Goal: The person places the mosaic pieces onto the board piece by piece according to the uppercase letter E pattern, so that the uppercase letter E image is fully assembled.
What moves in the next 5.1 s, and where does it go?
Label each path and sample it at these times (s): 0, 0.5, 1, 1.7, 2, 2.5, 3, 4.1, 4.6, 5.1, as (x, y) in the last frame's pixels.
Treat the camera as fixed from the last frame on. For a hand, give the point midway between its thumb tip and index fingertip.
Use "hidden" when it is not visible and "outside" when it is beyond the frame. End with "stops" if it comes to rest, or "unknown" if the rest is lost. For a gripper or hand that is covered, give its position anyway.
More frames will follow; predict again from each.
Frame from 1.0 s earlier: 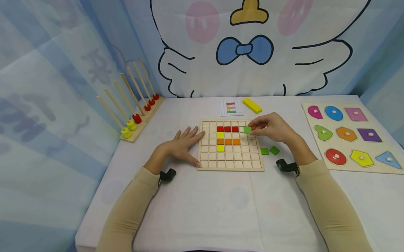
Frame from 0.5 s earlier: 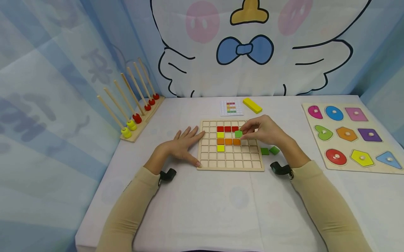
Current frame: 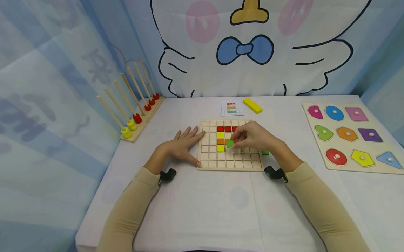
green square mosaic tile: (230, 143) (224, 150) (223, 155) stops
right hand: (233, 146) (227, 153) (226, 156) (224, 157) (224, 157) (224, 157) (228, 144) (259, 133) (262, 144) (263, 149)

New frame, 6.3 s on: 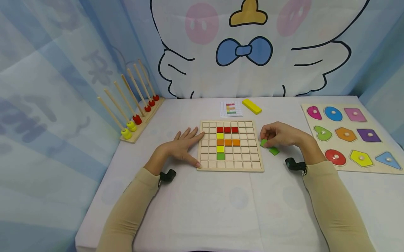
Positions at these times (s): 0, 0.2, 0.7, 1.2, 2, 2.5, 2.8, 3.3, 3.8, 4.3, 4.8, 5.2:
green square mosaic tile: (264, 143) (263, 139) (257, 133) (248, 133) (238, 135) (233, 140) (232, 144) (230, 150) (229, 155) stops
right hand: (264, 143) (263, 138) (256, 131) (248, 132) (241, 135) (236, 141) (234, 145) (233, 151) (232, 156) stops

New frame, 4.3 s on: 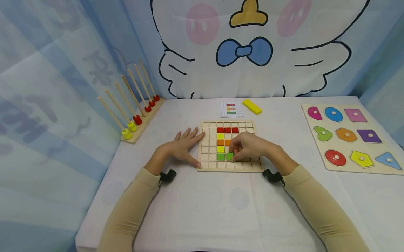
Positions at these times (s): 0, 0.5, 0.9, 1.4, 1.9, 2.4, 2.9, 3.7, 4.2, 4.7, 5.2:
green square mosaic tile: (274, 152) (274, 152) (274, 152) (274, 152) (274, 152) (274, 152) (274, 152) (269, 146) (266, 141) (259, 136) (253, 137)
right hand: (232, 157) (232, 158) (232, 158) (242, 139) (260, 133) (269, 134) (273, 148) (270, 147) (267, 139) (260, 135) (254, 136)

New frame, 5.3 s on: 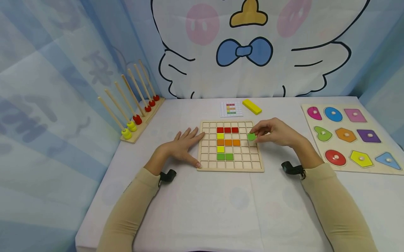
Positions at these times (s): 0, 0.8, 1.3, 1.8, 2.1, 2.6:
green square mosaic tile: (251, 137) (242, 147) (239, 153) (238, 156) (238, 156) hidden
right hand: (253, 137) (242, 148) (240, 154) stops

